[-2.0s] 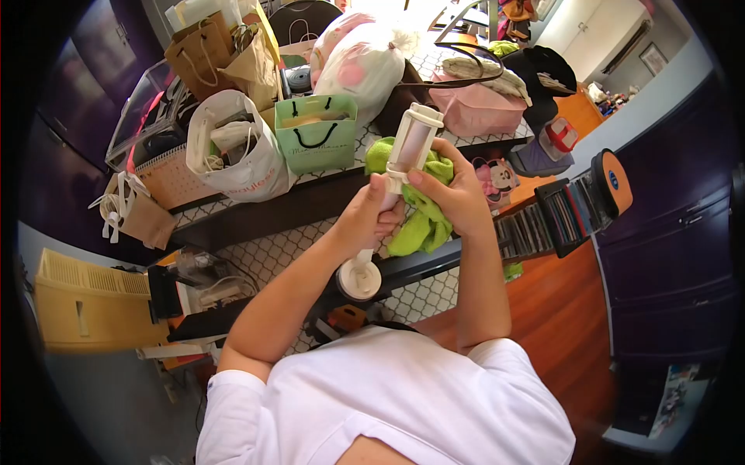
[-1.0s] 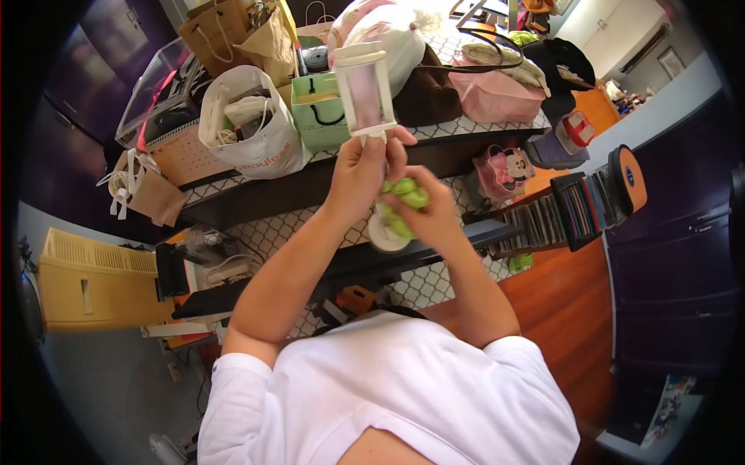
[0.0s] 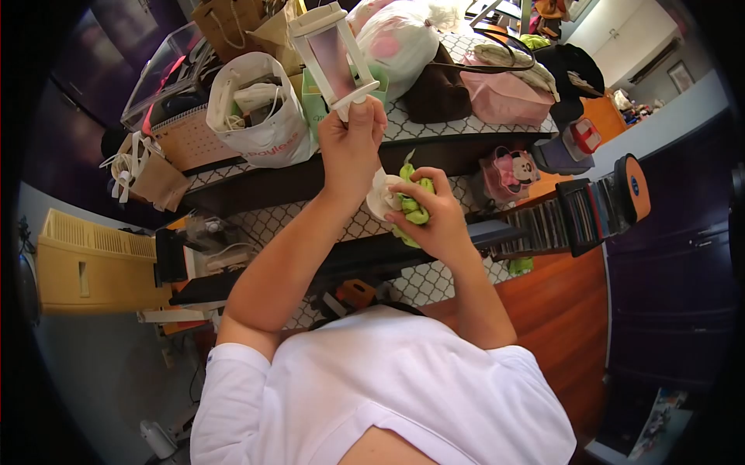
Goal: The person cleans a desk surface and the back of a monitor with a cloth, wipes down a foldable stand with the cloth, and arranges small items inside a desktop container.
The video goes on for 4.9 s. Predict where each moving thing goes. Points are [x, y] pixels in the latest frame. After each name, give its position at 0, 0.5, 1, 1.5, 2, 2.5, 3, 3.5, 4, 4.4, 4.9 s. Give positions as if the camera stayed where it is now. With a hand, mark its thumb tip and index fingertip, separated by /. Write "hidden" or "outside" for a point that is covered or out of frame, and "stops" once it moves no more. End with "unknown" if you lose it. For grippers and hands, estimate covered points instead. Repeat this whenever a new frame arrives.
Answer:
pink and white foldable phone stand: [355, 110] [332, 112] [318, 103] [345, 107] [331, 104] [357, 93] [344, 100] [387, 123] [446, 124] [448, 137] [470, 139]
lime green cloth: [410, 205] [437, 211] [447, 189] [417, 195] [459, 174] [422, 160] [452, 194] [445, 174] [430, 158] [486, 155] [565, 158]
left hand: [359, 96]/[384, 121] [285, 70]/[338, 91] [349, 119]/[377, 126] [382, 138]/[400, 148] [374, 127]/[391, 133] [389, 115]/[407, 130] [382, 119]/[405, 127] [400, 144]/[425, 147] [434, 183]/[443, 189] [434, 174]/[426, 194] [411, 185]/[384, 189]
right hand: [392, 215]/[398, 188] [455, 174]/[446, 174] [470, 163]/[467, 155] [409, 182]/[418, 156] [481, 167]/[481, 149] [405, 212]/[402, 178] [451, 193]/[497, 174] [453, 155]/[443, 157] [426, 157]/[441, 132] [463, 152]/[486, 127] [610, 169]/[586, 129]

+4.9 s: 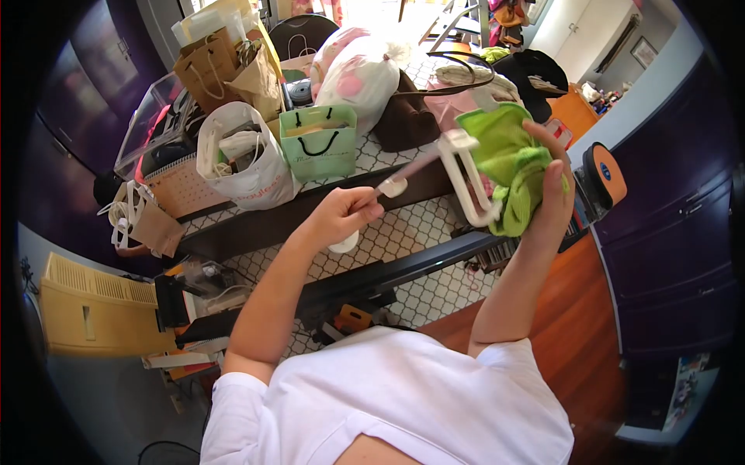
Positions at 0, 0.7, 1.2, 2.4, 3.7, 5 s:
pink and white foldable phone stand: [431, 160] [402, 188] [410, 194] [399, 200] [358, 140] [349, 159]
lime green cloth: [508, 160] [448, 194] [458, 174] [505, 175] [421, 190] [423, 201]
left hand: [383, 209]/[361, 217] [369, 185]/[378, 209] [397, 199]/[395, 206] [380, 222]/[372, 206] [358, 166]/[371, 143] [345, 156]/[374, 152]
right hand: [548, 160]/[526, 130] [425, 269]/[450, 210] [474, 204]/[479, 146] [549, 162]/[532, 162] [444, 187]/[432, 193] [395, 204]/[422, 159]

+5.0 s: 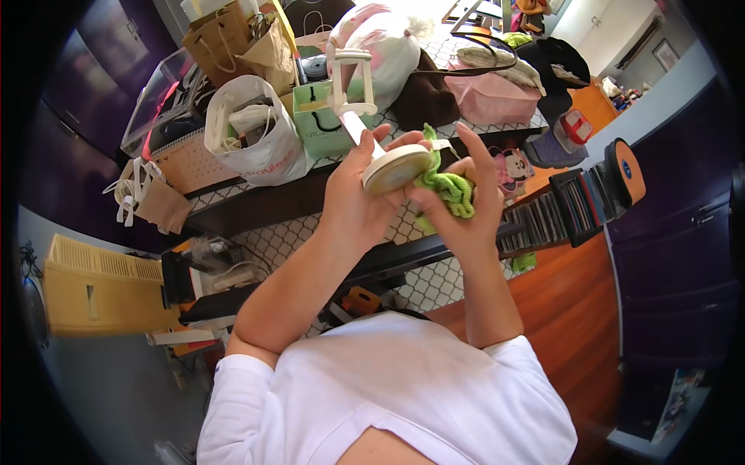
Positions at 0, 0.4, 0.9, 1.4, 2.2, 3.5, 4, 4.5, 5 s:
pink and white foldable phone stand: [367, 134] [373, 143] [382, 149] [385, 149] [381, 145] [409, 128] [371, 80] [459, 125] [443, 120]
lime green cloth: [446, 184] [442, 191] [452, 188] [454, 182] [451, 173] [487, 150] [427, 130] [481, 154] [460, 170]
left hand: [363, 131]/[394, 128] [375, 137]/[406, 138] [379, 146]/[408, 147] [381, 148]/[413, 149] [377, 146]/[406, 150] [417, 157]/[420, 131] [423, 174]/[431, 153] [425, 199]/[437, 182] [439, 181]/[439, 161]
right hand: [416, 184]/[447, 137] [414, 182]/[430, 141] [430, 207]/[440, 180] [425, 206]/[439, 187] [419, 223]/[429, 194] [504, 136]/[519, 120] [435, 158]/[454, 130] [463, 155]/[475, 141] [455, 177]/[459, 181]

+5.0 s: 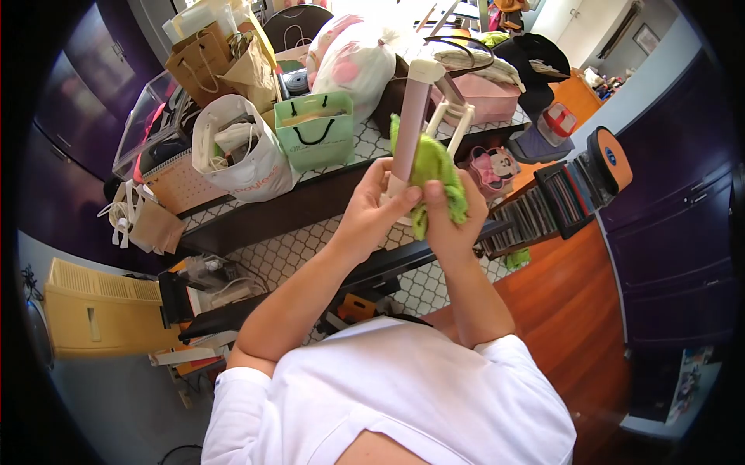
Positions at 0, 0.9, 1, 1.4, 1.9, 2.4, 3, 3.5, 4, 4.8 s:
pink and white foldable phone stand: [413, 126] [423, 150] [422, 149] [415, 152] [466, 147] [453, 196] [405, 206] [395, 227] [392, 232] [382, 230]
lime green cloth: [433, 172] [466, 177] [472, 177] [516, 147] [493, 127] [458, 165] [451, 161] [447, 188] [432, 179] [415, 218]
left hand: [413, 185]/[415, 166] [385, 186]/[427, 181] [388, 193]/[424, 180] [392, 175]/[407, 168] [394, 189]/[400, 169] [386, 223]/[382, 212] [399, 196]/[396, 198] [393, 217]/[392, 219] [389, 223]/[393, 223] [381, 218]/[381, 221]
right hand: [428, 179]/[434, 183] [523, 166]/[477, 142] [525, 171]/[478, 139] [557, 122]/[525, 119] [483, 128]/[491, 120] [453, 183]/[458, 171] [438, 172]/[437, 167] [440, 227]/[433, 212] [427, 214]/[415, 205] [403, 245]/[399, 247]

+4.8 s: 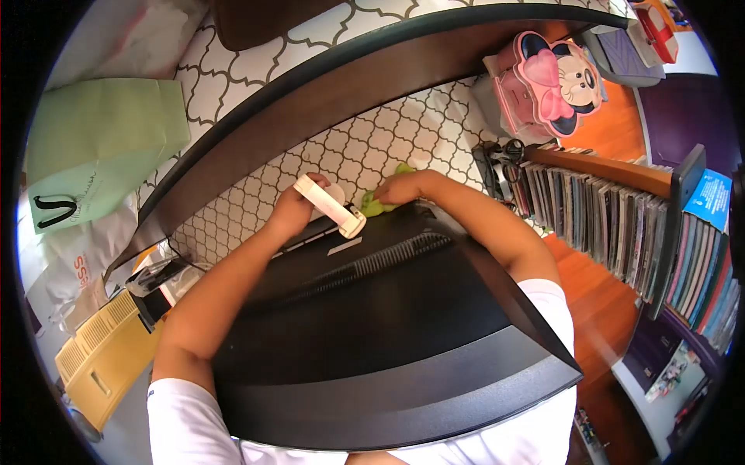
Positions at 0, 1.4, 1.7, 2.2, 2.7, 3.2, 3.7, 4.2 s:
pink and white foldable phone stand: [328, 206] [335, 220] [346, 226] [347, 220] [354, 193] [415, 157] [420, 165] [440, 180]
lime green cloth: [380, 200] [533, 226] [533, 226] [533, 226] [459, 176] [417, 131] [470, 182] [459, 249]
left hand: [323, 183]/[327, 186] [320, 189]/[324, 190] [332, 195]/[336, 197] [329, 190]/[336, 190] [341, 169]/[344, 168] [396, 136]/[402, 132] [399, 146]/[406, 140] [419, 149]/[419, 150]
right hand: [380, 205]/[375, 202] [443, 249]/[469, 228] [565, 324]/[594, 287] [593, 368]/[628, 322] [469, 190]/[475, 166] [421, 165]/[413, 145] [470, 204]/[464, 182] [465, 267]/[455, 256]

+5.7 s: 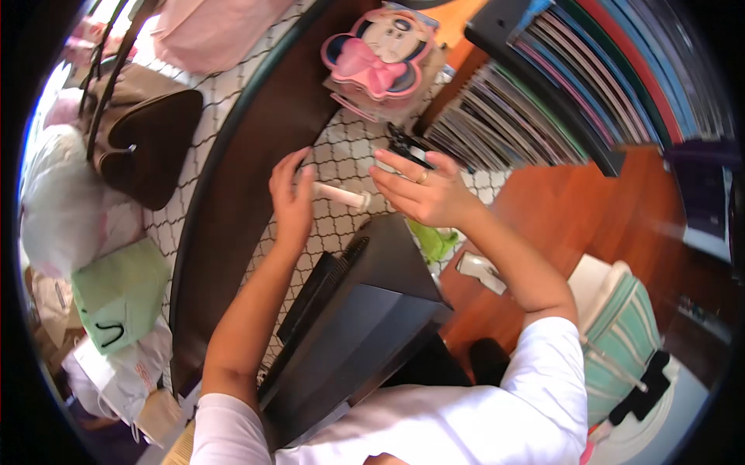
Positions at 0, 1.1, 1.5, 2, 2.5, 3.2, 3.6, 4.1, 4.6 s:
pink and white foldable phone stand: [335, 194] [335, 194] [352, 200] [354, 201] stops
lime green cloth: [433, 241] [433, 241] [433, 241] [433, 241] [430, 212] [437, 223] [417, 215] [423, 262] [464, 268]
left hand: [309, 173]/[305, 150] [335, 187]/[332, 180] [347, 213]/[350, 189] [349, 209]/[351, 192] stops
right hand: [398, 192]/[388, 184] [397, 187]/[389, 179] [415, 211]/[400, 189] [409, 234]/[411, 205] [416, 220]/[427, 195] [398, 234]/[395, 216] [419, 224]/[429, 200] [407, 283]/[396, 272] [447, 280]/[445, 275]

